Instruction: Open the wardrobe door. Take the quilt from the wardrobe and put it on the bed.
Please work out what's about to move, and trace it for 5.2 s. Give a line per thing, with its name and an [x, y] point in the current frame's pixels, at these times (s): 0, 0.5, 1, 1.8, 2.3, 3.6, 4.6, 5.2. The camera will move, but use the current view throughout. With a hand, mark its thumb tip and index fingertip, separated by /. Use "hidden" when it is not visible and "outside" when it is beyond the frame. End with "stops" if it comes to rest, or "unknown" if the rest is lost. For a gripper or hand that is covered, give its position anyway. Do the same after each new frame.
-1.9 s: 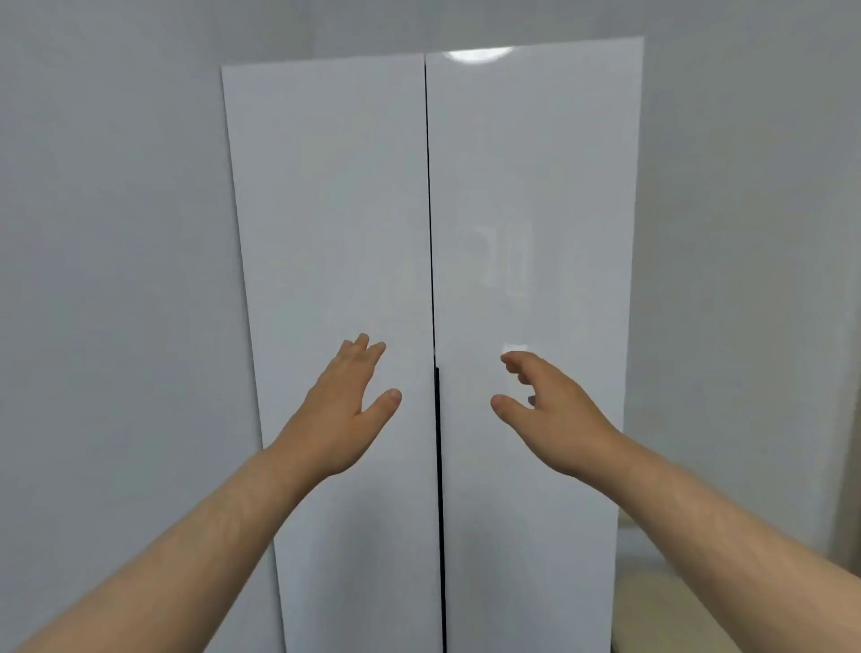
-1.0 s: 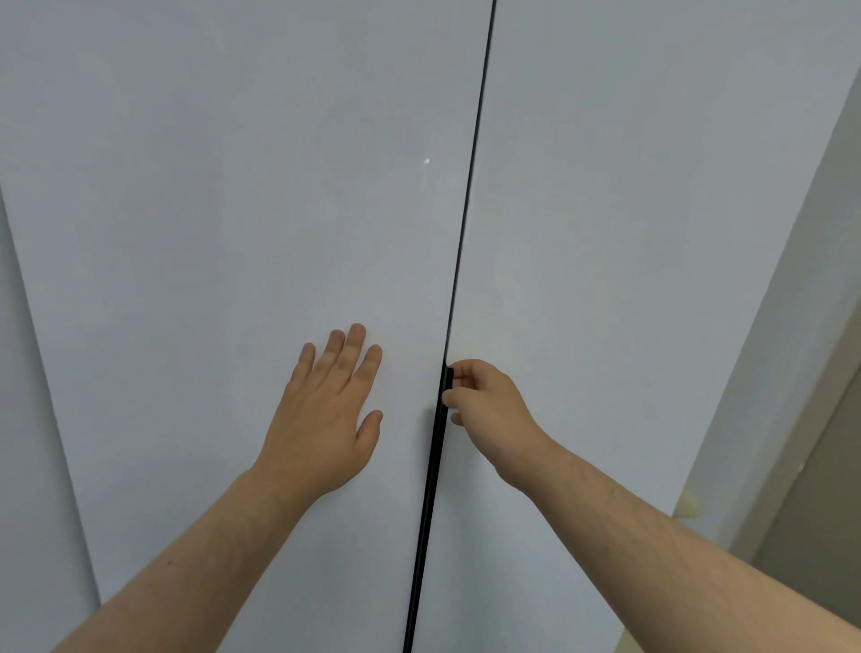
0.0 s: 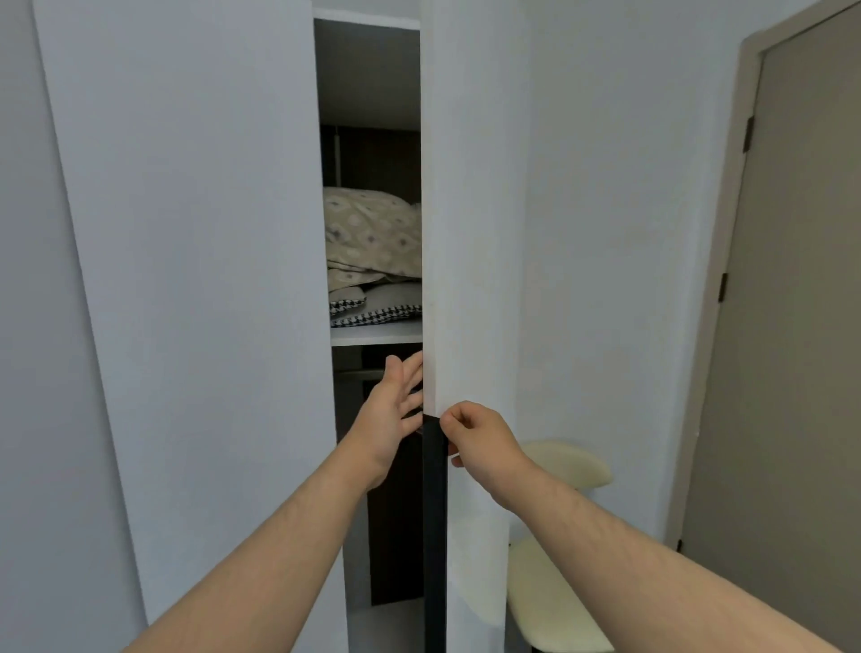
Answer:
white wardrobe door with black handle: [474, 337] [535, 339] [546, 335] [581, 307] stops
plain white wardrobe door: [209, 343] [209, 343] [209, 343] [209, 343] [217, 322] outside outside outside
beige diamond-patterned pillow: [370, 229] [370, 229] [370, 229] [370, 229] [370, 229] [370, 229] [370, 229] [315, 231]
left hand: [398, 352]/[437, 346] [600, 373]/[620, 363] [625, 376]/[649, 365] [324, 326]/[287, 295] [323, 333]/[307, 284] outside [209, 226]/[198, 202] [228, 186]/[207, 194]
right hand: [446, 415]/[437, 432] [617, 430]/[598, 445] [660, 428]/[641, 433] [390, 353]/[389, 319] [384, 364]/[380, 329] outside [340, 226]/[352, 216] [383, 216]/[406, 215]

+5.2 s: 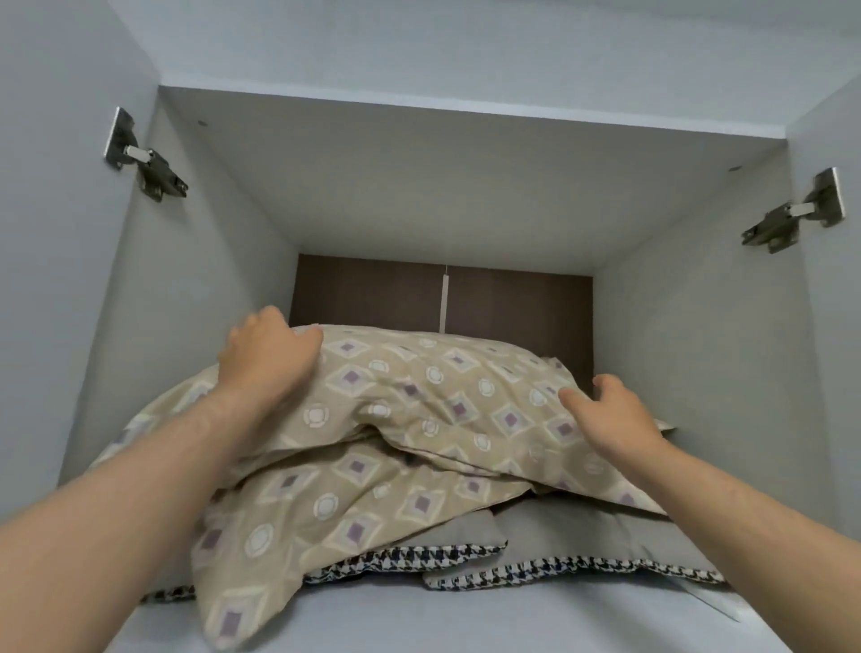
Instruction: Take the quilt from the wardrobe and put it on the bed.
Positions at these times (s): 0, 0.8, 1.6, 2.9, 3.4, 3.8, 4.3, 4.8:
beige diamond-patterned pillow: [424, 397] [402, 407] [433, 422] hidden hidden hidden hidden hidden
left hand: [312, 329]/[279, 338] [333, 383]/[304, 379] [253, 299]/[160, 308] unknown
right hand: [560, 390]/[588, 387] [486, 394]/[511, 400] [637, 381]/[662, 380] unknown

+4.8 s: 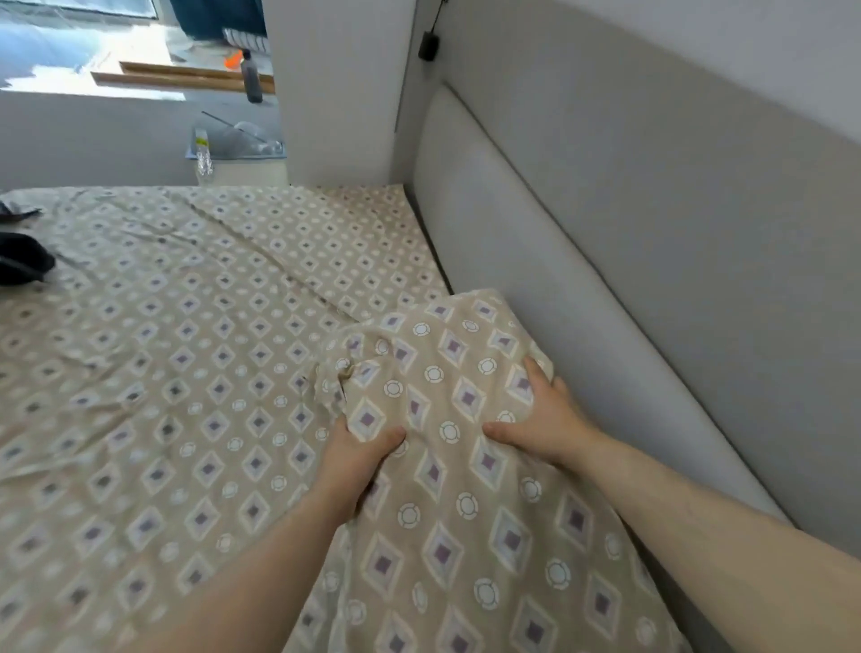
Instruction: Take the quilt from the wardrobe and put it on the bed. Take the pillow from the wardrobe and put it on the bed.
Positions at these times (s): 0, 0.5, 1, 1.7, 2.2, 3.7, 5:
beige diamond-patterned pillow: [464, 491] [436, 498] [430, 493] [441, 498] [441, 498] hidden hidden
left hand: [408, 425]/[382, 407] [403, 469]/[384, 441] [442, 469]/[411, 420] [508, 245]/[454, 155] unknown
right hand: [480, 424]/[527, 352] [473, 458]/[498, 420] [461, 463]/[471, 424] [588, 254]/[613, 187] unknown

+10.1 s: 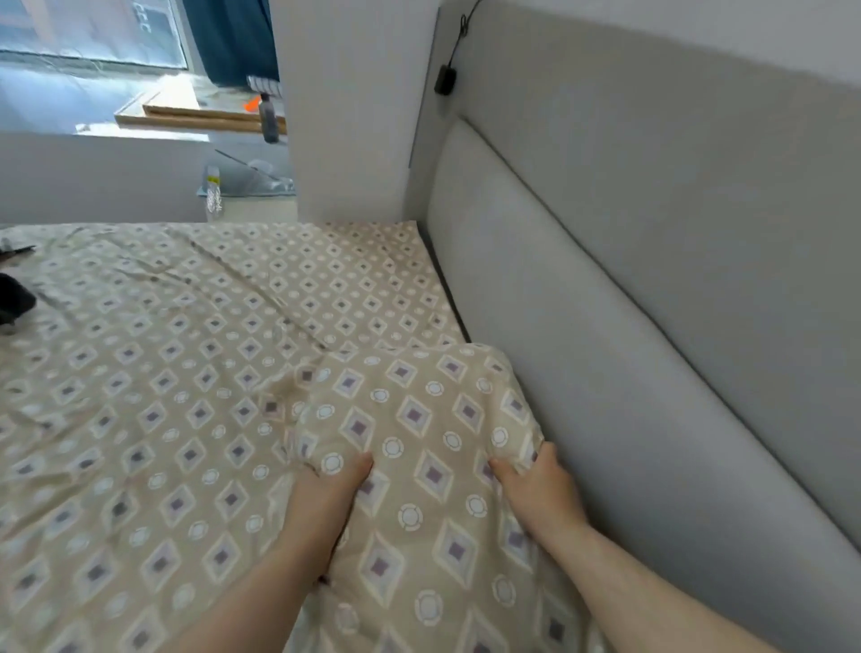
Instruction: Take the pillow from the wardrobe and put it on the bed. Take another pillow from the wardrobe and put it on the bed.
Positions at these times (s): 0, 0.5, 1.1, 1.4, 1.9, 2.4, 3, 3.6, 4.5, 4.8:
beige diamond-patterned pillow: [424, 512] [429, 509] [426, 516] [423, 558] stops
left hand: [371, 453]/[358, 451] [377, 453]/[344, 434] [439, 503]/[416, 441] [437, 459]/[396, 393] unknown
right hand: [491, 455]/[527, 454] [485, 448]/[524, 434] [443, 497]/[456, 444] [453, 445]/[472, 398] unknown

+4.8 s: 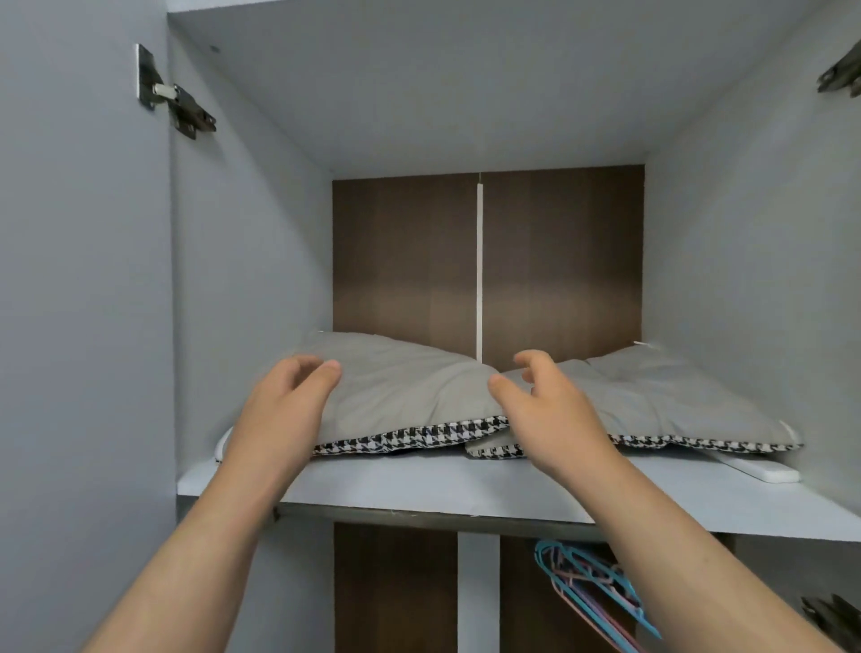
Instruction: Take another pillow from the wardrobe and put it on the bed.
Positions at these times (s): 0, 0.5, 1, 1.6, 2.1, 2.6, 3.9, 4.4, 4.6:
gray cushion with houndstooth trim: [377, 397] [384, 399] [394, 402] [429, 350] [456, 398] outside hidden hidden hidden
left hand: [333, 358]/[334, 355] [347, 352]/[312, 359] [352, 375]/[303, 383] [374, 301]/[317, 311] [382, 323]/[295, 334] outside unknown
right hand: [494, 370]/[509, 347] [436, 341]/[467, 359] [439, 375]/[471, 371] [507, 309]/[541, 315] [592, 351]/[646, 368] outside unknown

